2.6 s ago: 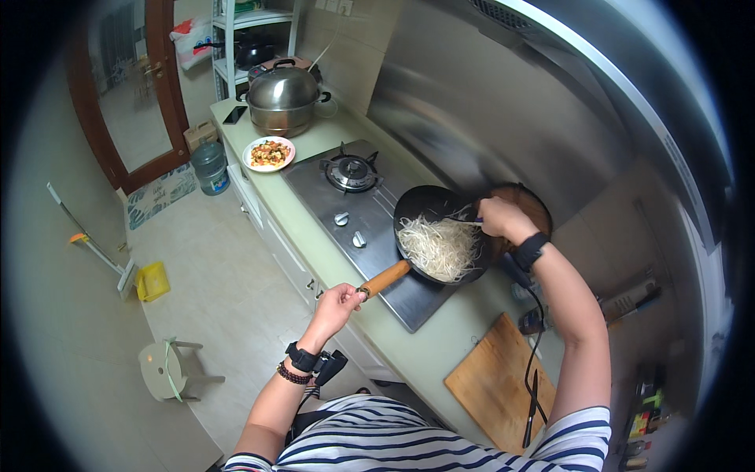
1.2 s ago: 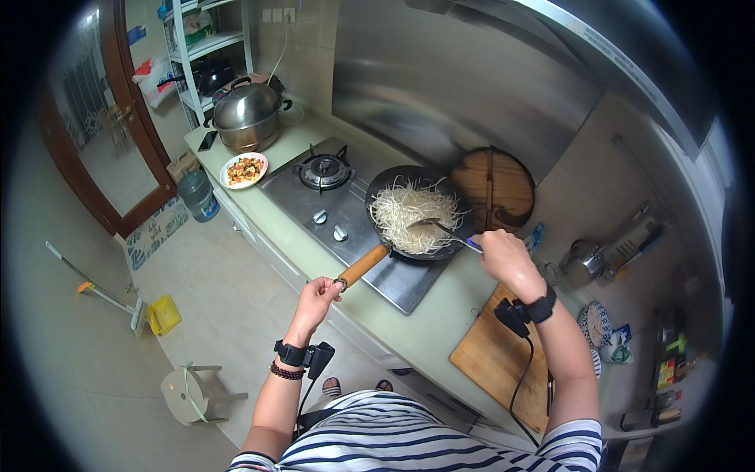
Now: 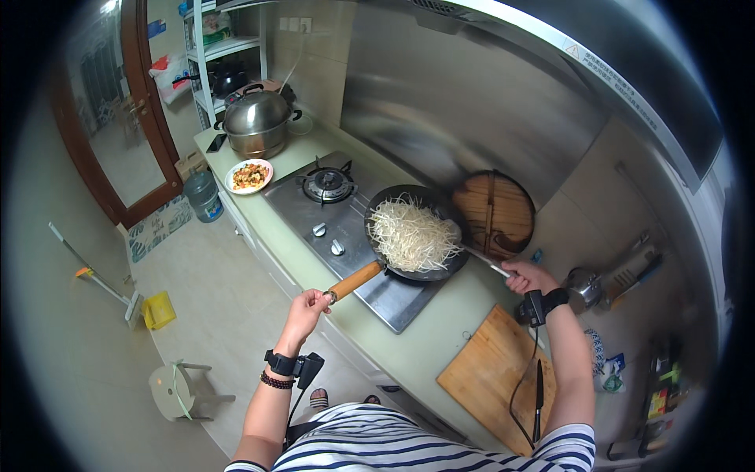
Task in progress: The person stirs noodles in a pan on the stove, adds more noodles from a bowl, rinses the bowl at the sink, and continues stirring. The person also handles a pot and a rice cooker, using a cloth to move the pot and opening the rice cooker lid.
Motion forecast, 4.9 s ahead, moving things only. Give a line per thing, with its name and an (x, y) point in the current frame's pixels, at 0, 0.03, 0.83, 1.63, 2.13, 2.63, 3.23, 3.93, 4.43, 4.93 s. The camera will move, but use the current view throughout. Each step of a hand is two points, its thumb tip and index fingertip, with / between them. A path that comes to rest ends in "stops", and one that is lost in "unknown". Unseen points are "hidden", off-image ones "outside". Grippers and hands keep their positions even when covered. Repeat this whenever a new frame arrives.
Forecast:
metal spatula with blue handle: (479, 256) (476, 260) (459, 273) (449, 283) (452, 263) (446, 262) (430, 250) (431, 224) (476, 250) (452, 250)
right hand: (502, 263)/(507, 273) (497, 265)/(503, 276) (478, 299)/(478, 280) (483, 321)/(482, 304) (472, 296)/(473, 278) (467, 293)/(469, 282) (491, 264)/(471, 252) (479, 239)/(468, 233) (525, 285)/(518, 265) (486, 279)/(482, 268)

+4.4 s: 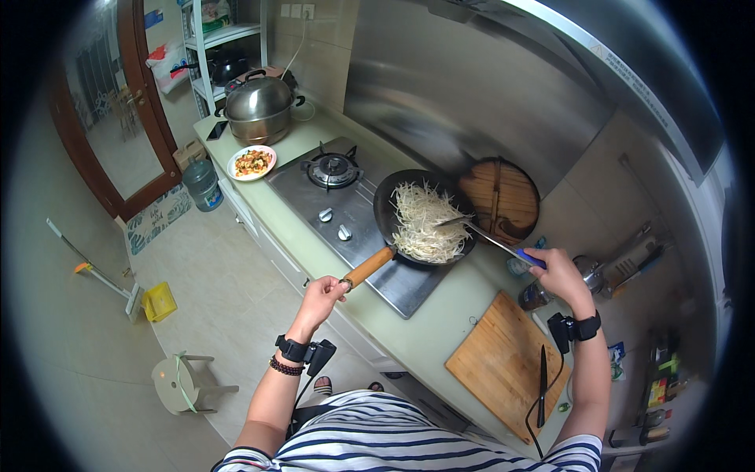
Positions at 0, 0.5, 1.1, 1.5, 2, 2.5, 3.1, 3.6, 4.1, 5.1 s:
metal spatula with blue handle: (486, 235) (461, 235) (461, 248) (460, 245) (489, 221) (459, 230) (478, 245) (471, 270) (477, 227) (455, 236)
pile of pale noodles: (428, 223) (425, 223) (422, 222) (421, 220) (422, 221) (413, 220) (414, 227) (412, 224) (419, 214) (418, 220)
right hand: (535, 270)/(527, 251) (494, 264)/(490, 253) (491, 277)/(489, 265) (484, 269)/(481, 254) (515, 251)/(513, 241) (482, 244)/(479, 242) (525, 277)/(519, 260) (518, 295)/(512, 281) (507, 262)/(505, 244) (492, 266)/(485, 258)

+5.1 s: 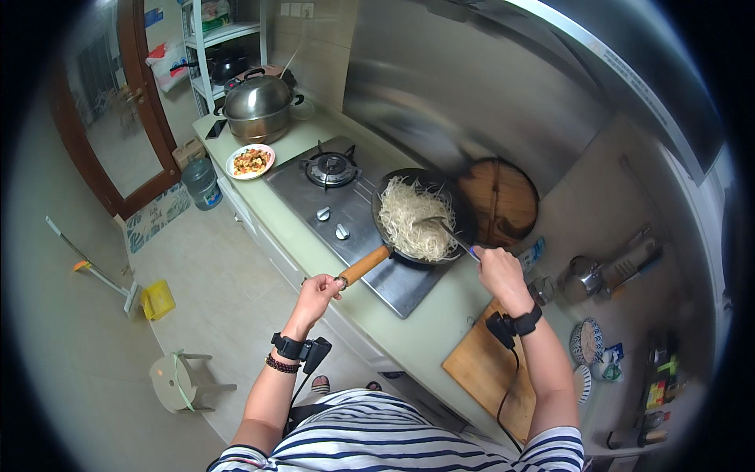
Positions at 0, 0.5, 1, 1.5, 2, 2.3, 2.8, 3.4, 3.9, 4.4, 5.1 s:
metal spatula with blue handle: (452, 235) (448, 229) (389, 186) (442, 208) (471, 244) (459, 239) (446, 233) (444, 236) (460, 241) (454, 216) (456, 206)
right hand: (489, 265)/(482, 258) (491, 248)/(476, 236) (406, 183)/(414, 185) (483, 208)/(474, 204) (514, 264)/(506, 250) (497, 257)/(486, 246) (479, 261)/(472, 251) (478, 265)/(470, 253) (494, 263)/(489, 249) (465, 234)/(469, 222) (474, 227)/(475, 214)

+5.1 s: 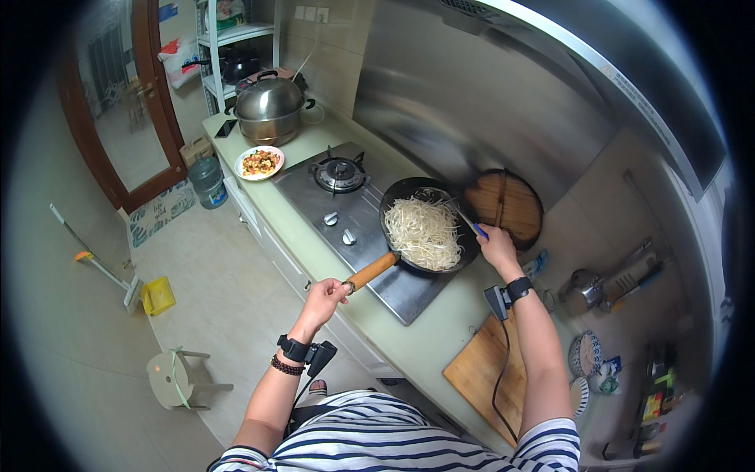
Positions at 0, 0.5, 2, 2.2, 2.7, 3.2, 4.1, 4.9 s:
metal spatula with blue handle: (462, 216) (465, 259) (473, 247) (460, 262) (453, 253) (484, 251) (444, 233) (441, 226)
right hand: (480, 238)/(481, 225) (483, 270)/(486, 283) (490, 285)/(493, 273) (475, 291)/(477, 278) (476, 288)/(475, 277) (522, 279)/(516, 263) (469, 266)/(466, 251) (466, 253)/(461, 237)

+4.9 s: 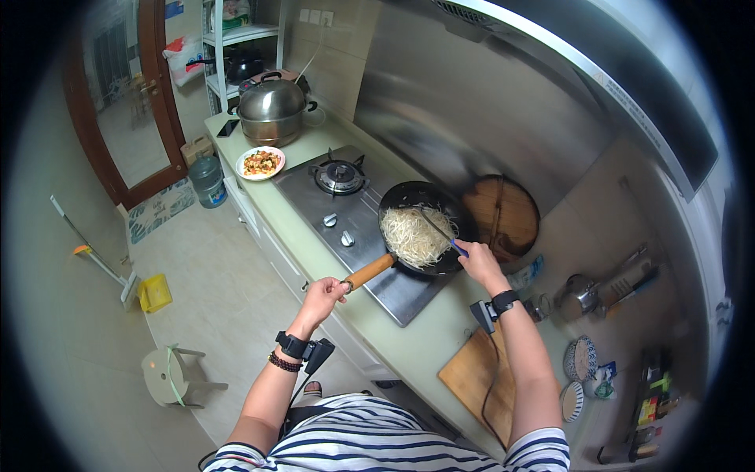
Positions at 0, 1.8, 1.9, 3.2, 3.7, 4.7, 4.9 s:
metal spatula with blue handle: (439, 229) (488, 255) (488, 256) (460, 255) (484, 248) (460, 274) (462, 282)
right hand: (463, 256)/(458, 241) (528, 283)/(522, 268) (529, 286)/(523, 271) (482, 278)/(479, 273) (503, 279)/(503, 270) (485, 315)/(484, 295) (493, 327)/(493, 307)

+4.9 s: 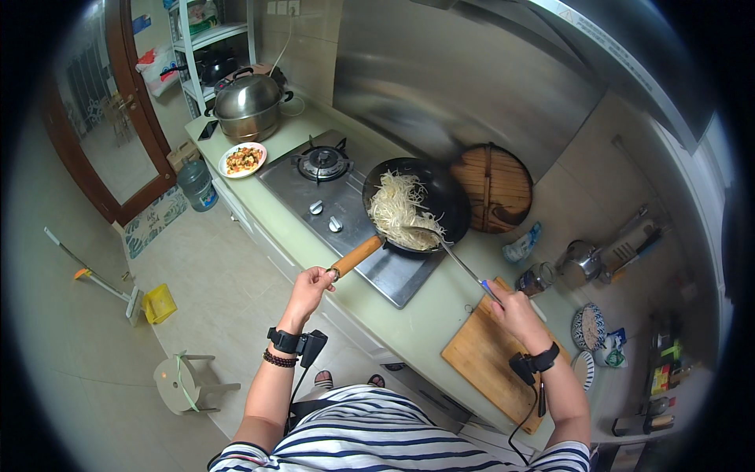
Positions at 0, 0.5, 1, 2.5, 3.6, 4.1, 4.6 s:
metal spatula with blue handle: (455, 257) (439, 254) (444, 225) (438, 242) (440, 257) (416, 221) (387, 171)
right hand: (492, 302)/(490, 281) (468, 289)/(468, 270) (469, 265)/(467, 246) (447, 251)/(443, 256) (469, 294)/(469, 276) (465, 232)/(448, 223) (394, 161)/(393, 159)

